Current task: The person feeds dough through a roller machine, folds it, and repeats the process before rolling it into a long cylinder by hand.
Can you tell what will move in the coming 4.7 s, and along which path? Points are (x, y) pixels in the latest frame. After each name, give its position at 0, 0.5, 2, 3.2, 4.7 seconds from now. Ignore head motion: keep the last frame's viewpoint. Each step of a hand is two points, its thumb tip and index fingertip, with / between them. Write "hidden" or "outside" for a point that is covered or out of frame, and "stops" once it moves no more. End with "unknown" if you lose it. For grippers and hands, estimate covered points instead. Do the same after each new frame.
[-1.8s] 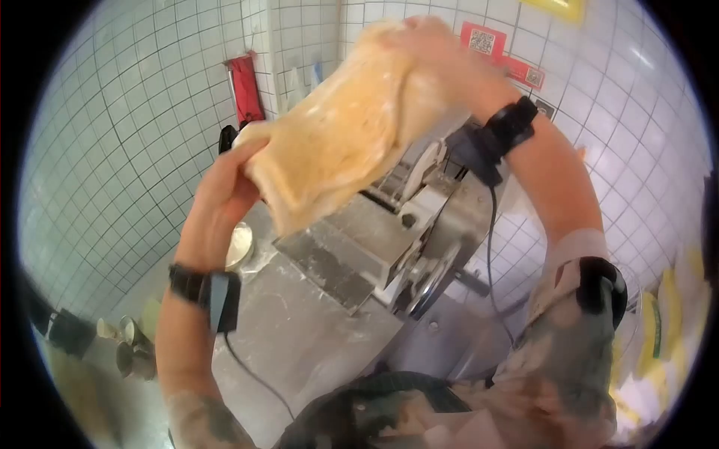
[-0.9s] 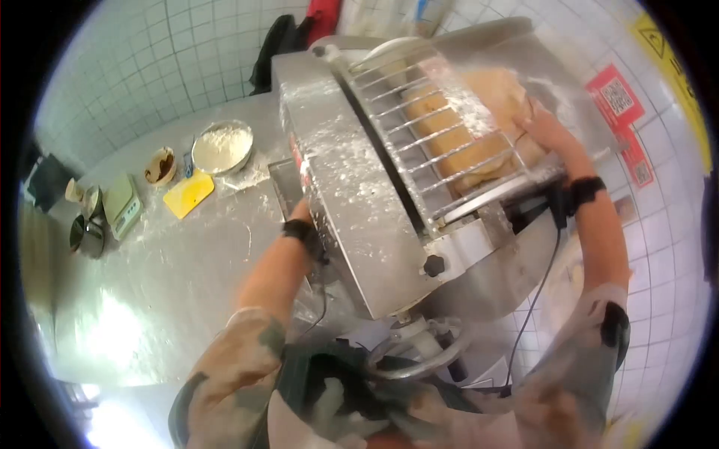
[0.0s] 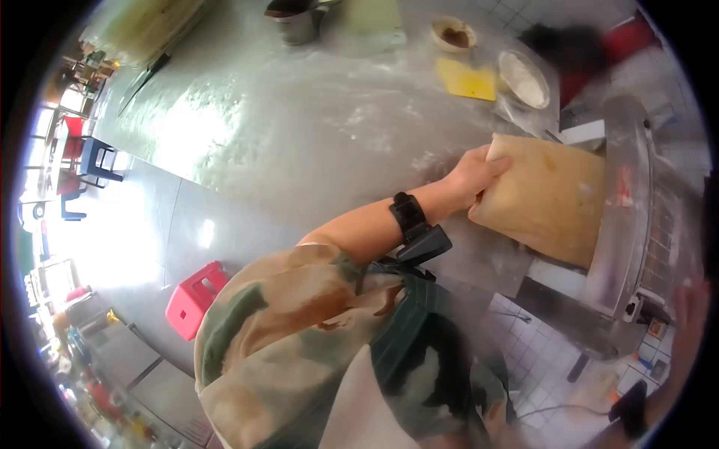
yellow dough: (548, 200) (418, 139) (359, 131) (356, 123) (693, 282)
left hand: (509, 157)/(511, 152) (287, 96)/(299, 88) (291, 89)/(313, 70) (289, 93)/(284, 84) (699, 266)/(699, 256)
right hand: (681, 288)/(691, 262) (543, 224)/(554, 207) (397, 148)/(411, 131) (420, 151)/(429, 157) unknown

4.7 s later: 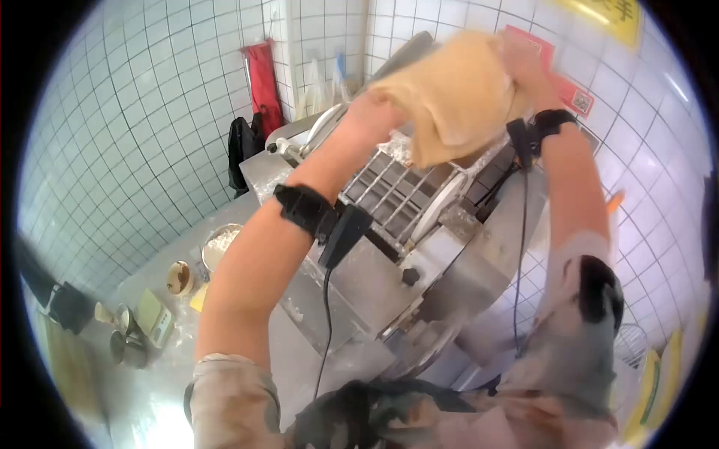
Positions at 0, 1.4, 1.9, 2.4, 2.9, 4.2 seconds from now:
yellow dough: (455, 99) (302, 296) (233, 364) (227, 392) (231, 400) (213, 396)
left hand: (402, 105)/(401, 98) (195, 335)/(198, 322) (110, 410)/(112, 399) (124, 435)/(124, 429) (137, 415)/(130, 407) (273, 377)/(271, 375)
right hand: (488, 45)/(495, 38) (324, 380)/(328, 364) (259, 384)/(265, 371) (200, 444)/(207, 444) (268, 383)/(266, 373) (540, 190)/(553, 181)

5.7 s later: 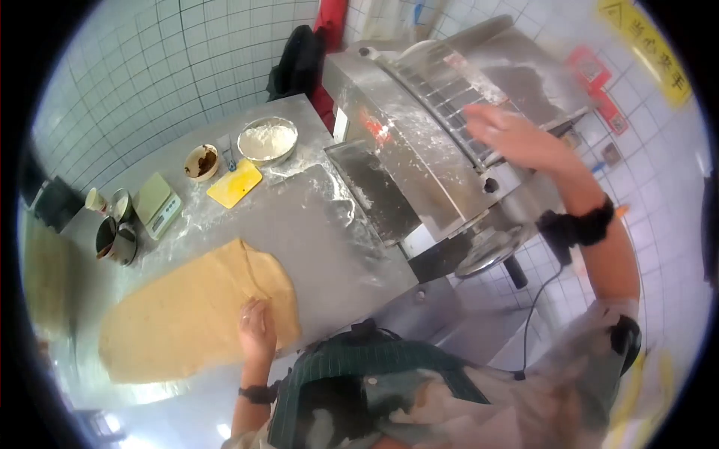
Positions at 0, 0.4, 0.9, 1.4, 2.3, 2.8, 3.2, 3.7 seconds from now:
yellow dough: (197, 314) (197, 314) (197, 314) (197, 314) (174, 325) (186, 315) (187, 319) (195, 317)
left hand: (266, 308)/(265, 302) (196, 342)/(192, 336) (204, 406)/(199, 404) (171, 420)/(165, 417) (104, 355)/(105, 356) (109, 325)/(104, 315) (112, 332)/(109, 324) (124, 324)/(122, 311)
right hand: (474, 122)/(472, 107) (404, 123)/(402, 125) (233, 200)/(232, 192) (147, 280)/(139, 272) (112, 314)/(111, 305) (124, 318)/(119, 308) (123, 323)/(114, 308) (131, 320)/(123, 310)

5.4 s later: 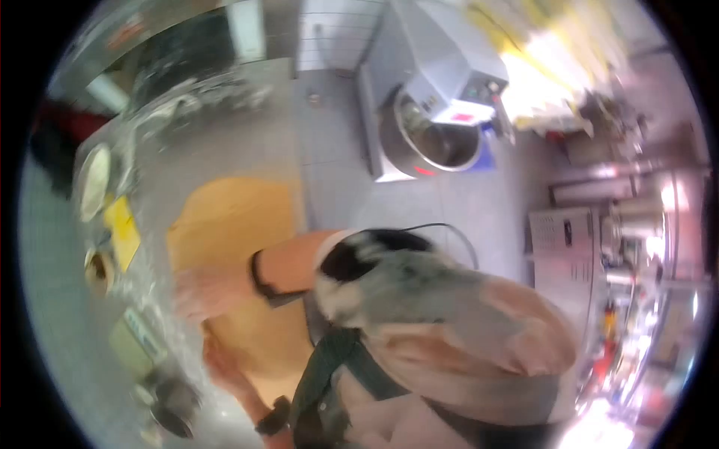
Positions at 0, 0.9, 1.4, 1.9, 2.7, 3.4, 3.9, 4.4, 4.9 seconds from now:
yellow dough: (256, 297) (246, 281) (243, 277) (249, 275) (266, 357) (285, 387) (285, 399) (279, 386) (288, 374)
left hand: (205, 354)/(204, 338) (196, 267)/(181, 258) (200, 256)/(182, 245) (200, 291)/(188, 284) (218, 382)/(201, 385) (246, 427)/(230, 429) (302, 444)/(285, 442) (293, 445)/(279, 443) outside
right hand: (195, 319)/(193, 310) (195, 254)/(199, 248) (186, 232)/(182, 232) (189, 243)/(183, 242) (205, 293)/(192, 293) (216, 385)/(200, 386) (252, 417)/(238, 418) (266, 430)/(249, 431) (308, 422)/(289, 430)

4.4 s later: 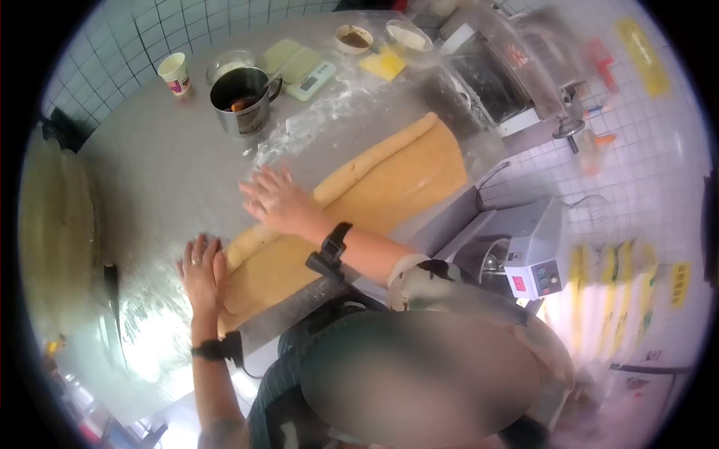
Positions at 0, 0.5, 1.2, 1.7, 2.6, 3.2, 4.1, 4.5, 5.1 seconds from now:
yellow dough: (331, 213) (342, 221) (330, 209) (332, 223) (311, 268) (295, 239) (319, 239) (338, 232) (365, 219)
left hand: (219, 254)/(212, 237) (208, 283)/(193, 262) (180, 250)/(169, 237) (225, 304)/(208, 287) (237, 340)/(209, 327) (172, 332)/(153, 301) (185, 265)/(189, 261) (290, 234)/(280, 228) (384, 184)/(374, 172)
right hand: (254, 209)/(247, 187) (275, 262)/(261, 239) (233, 228)/(224, 202) (250, 241)/(242, 222) (288, 299)/(273, 272) (230, 292)/(214, 251) (302, 212)/(300, 205) (375, 188)/(371, 174) (394, 185)/(388, 172)

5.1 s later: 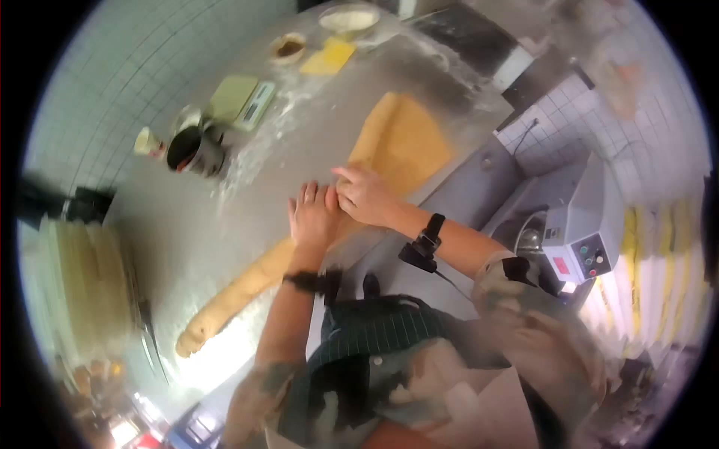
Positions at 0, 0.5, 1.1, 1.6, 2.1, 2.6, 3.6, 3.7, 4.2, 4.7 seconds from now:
yellow dough: (315, 233) (346, 200) (366, 181) (364, 181) (363, 193) (349, 208) (371, 167) (371, 164) (362, 172) (326, 206)
left hand: (330, 192)/(322, 180) (329, 197)/(322, 184) (389, 142)/(375, 124) (387, 115)/(377, 114) (422, 143)/(419, 119) (369, 162)/(358, 153) (394, 126)/(387, 119) (396, 127)/(390, 122) (397, 124)/(391, 121) (411, 131)/(398, 138)
right hand: (335, 191)/(329, 178) (380, 137)/(376, 123) (492, 105)/(495, 100) (444, 119)/(445, 119) (393, 96)/(387, 92) (412, 121)/(405, 114) (413, 81)/(408, 77) (408, 81)/(403, 75) (429, 102)/(422, 99) (448, 110)/(443, 109)

